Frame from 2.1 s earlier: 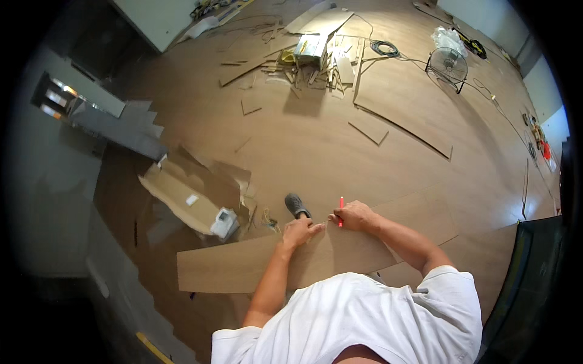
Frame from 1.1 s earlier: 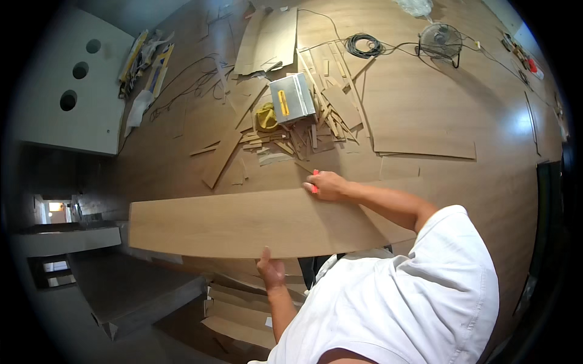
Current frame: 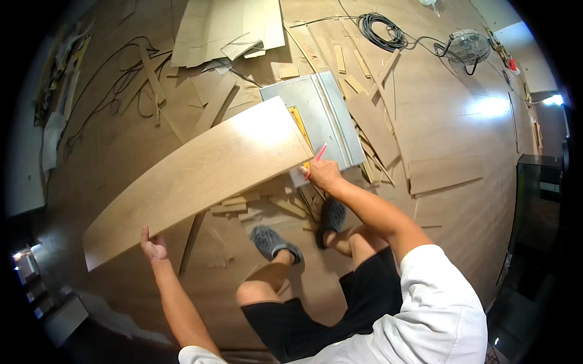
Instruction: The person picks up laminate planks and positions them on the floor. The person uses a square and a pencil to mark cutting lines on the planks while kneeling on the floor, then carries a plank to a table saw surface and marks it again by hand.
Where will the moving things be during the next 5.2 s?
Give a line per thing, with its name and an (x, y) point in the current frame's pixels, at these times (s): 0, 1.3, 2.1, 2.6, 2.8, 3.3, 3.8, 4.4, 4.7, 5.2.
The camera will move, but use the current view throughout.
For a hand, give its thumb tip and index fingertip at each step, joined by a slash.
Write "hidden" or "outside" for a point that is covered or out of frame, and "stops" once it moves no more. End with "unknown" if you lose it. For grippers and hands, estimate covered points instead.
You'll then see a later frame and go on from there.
long wood-look laminate plank: (191, 180) (197, 126) (201, 129) (205, 127) (203, 128) (204, 130) (205, 132) stops
red pencil: (317, 158) (299, 55) (254, 107) (258, 111) (257, 111) (258, 112) (259, 115) stops
left hand: (143, 227)/(145, 221) (167, 170)/(166, 164) (165, 163)/(164, 158) (163, 162)/(163, 156) (160, 164)/(160, 158) (164, 165)/(163, 159) (164, 168)/(165, 162) (163, 169)/(164, 163) stops
right hand: (308, 171)/(317, 167) (280, 70)/(292, 67) (254, 121)/(250, 110) (256, 122)/(254, 109) (255, 122)/(254, 110) (255, 123)/(255, 110) (256, 126)/(258, 113) (257, 129)/(260, 116) stops

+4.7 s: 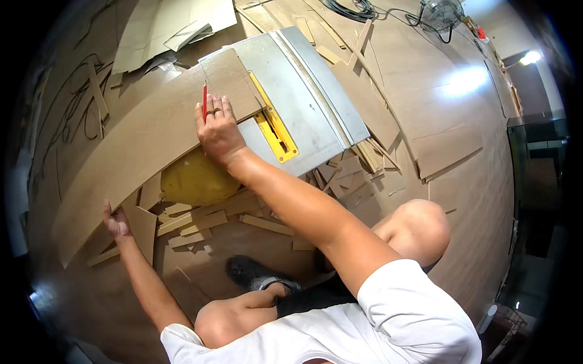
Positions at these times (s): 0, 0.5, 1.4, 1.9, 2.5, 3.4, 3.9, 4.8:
long wood-look laminate plank: (141, 146) (141, 145) (145, 154) (154, 167) (165, 174) (139, 158) (221, 84) (272, 24)
red pencil: (205, 106) (204, 105) (210, 119) (223, 136) (241, 142) (385, 90) (381, 105) (346, 48)
left hand: (105, 202)/(107, 192) (105, 205)/(106, 195) (109, 215)/(111, 206) (117, 226)/(118, 217) (126, 230)/(125, 221) (77, 224)/(79, 211) (96, 74)/(105, 68) (249, 51)/(236, 59)
right hand: (204, 123)/(204, 104) (204, 126)/(203, 105) (212, 141)/(210, 118) (223, 158)/(221, 134) (240, 161)/(238, 137) (366, 92)/(373, 94) (362, 93)/(369, 118) (336, 45)/(345, 54)

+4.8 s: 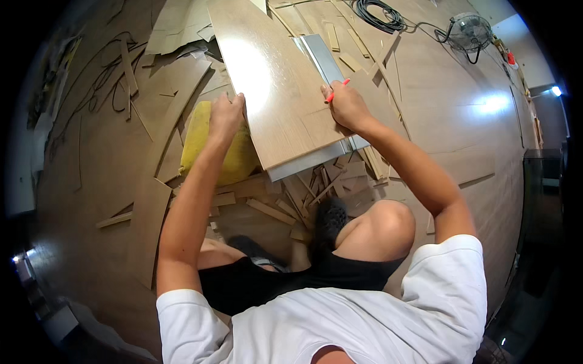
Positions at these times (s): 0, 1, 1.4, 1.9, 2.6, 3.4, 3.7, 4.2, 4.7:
long wood-look laminate plank: (262, 64) (248, 19) (250, 21) (252, 19) (254, 16) (253, 8) (253, 6) (265, 12) (309, 51)
red pencil: (337, 91) (304, 42) (307, 43) (310, 44) (315, 45) (315, 40) (315, 38) (328, 45) (368, 38)
left hand: (240, 92)/(230, 95) (239, 59)/(223, 63) (242, 59)/(226, 63) (246, 59)/(229, 64) (249, 59)/(230, 64) (249, 53)/(231, 58) (248, 50)/(231, 55) (251, 56)/(236, 63) (262, 124)/(238, 112)
right hand: (326, 88)/(336, 97) (291, 44)/(295, 46) (294, 45)/(299, 45) (297, 45)/(302, 46) (303, 45)/(307, 47) (304, 40)/(308, 42) (302, 37)/(307, 40) (312, 45)/(320, 50) (357, 33)/(356, 41)

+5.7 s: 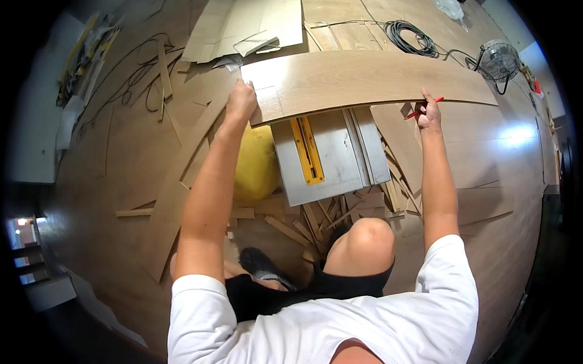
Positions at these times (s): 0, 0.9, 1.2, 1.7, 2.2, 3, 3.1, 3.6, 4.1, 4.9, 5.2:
long wood-look laminate plank: (373, 78) (371, 79) (372, 81) (372, 85) (377, 90) (382, 95) (381, 95) (384, 95) (374, 88) (156, 143) (137, 134)
red pencil: (425, 108) (418, 111) (418, 112) (420, 116) (423, 122) (427, 126) (426, 126) (429, 125) (431, 117) (364, 88) (344, 82)
left hand: (248, 83)/(246, 84) (264, 82)/(257, 76) (265, 83)/(256, 75) (266, 88)/(258, 80) (270, 95)/(262, 86) (273, 101)/(262, 91) (273, 101)/(263, 91) (275, 101)/(262, 91) (317, 66)/(303, 17) (123, 235)/(126, 244) (104, 261)/(105, 281)
right hand: (422, 89)/(424, 91) (419, 92)/(420, 97) (420, 95)/(421, 99) (421, 98)/(420, 101) (424, 103)/(426, 109) (427, 107)/(429, 114) (427, 108)/(429, 114) (429, 107)/(430, 111) (424, 95)/(420, 94) (315, 58)/(322, 61) (350, 81)/(353, 85)

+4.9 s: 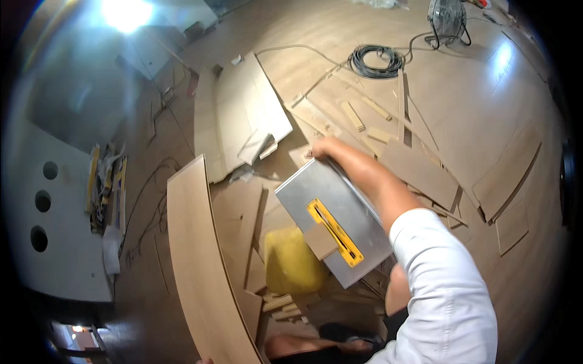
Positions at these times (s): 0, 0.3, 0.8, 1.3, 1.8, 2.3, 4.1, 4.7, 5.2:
long wood-look laminate plank: (202, 291) (185, 298) (315, 348) hidden hidden hidden hidden hidden hidden
red pencil: (345, 178) (328, 178) (412, 281) hidden hidden hidden hidden hidden hidden
left hand: (202, 363)/outside outside (225, 337)/(212, 342) (511, 294)/(470, 315) unknown
right hand: (295, 164)/(303, 160) (332, 175)/(336, 175) (472, 334)/(463, 338) unknown

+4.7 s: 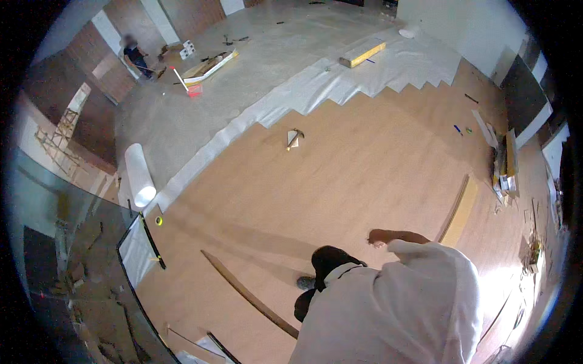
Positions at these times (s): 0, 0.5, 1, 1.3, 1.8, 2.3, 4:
long wood-look laminate plank: (260, 308) (206, 273) (178, 248) (150, 238) (141, 213) (131, 190) (86, 182)
left hand: (280, 318)/(293, 323) (218, 296)/(232, 301) (174, 263)/(185, 266) (153, 244)/(162, 247) (143, 218)/(150, 218) (133, 194)/(138, 192) (88, 182)/(89, 179)
right hand: (362, 248)/(367, 249) (291, 223)/(294, 226) (206, 154)/(207, 156) (210, 188)/(211, 189) (177, 127)/(180, 129) (155, 134)/(156, 135) (112, 136)/(113, 137)

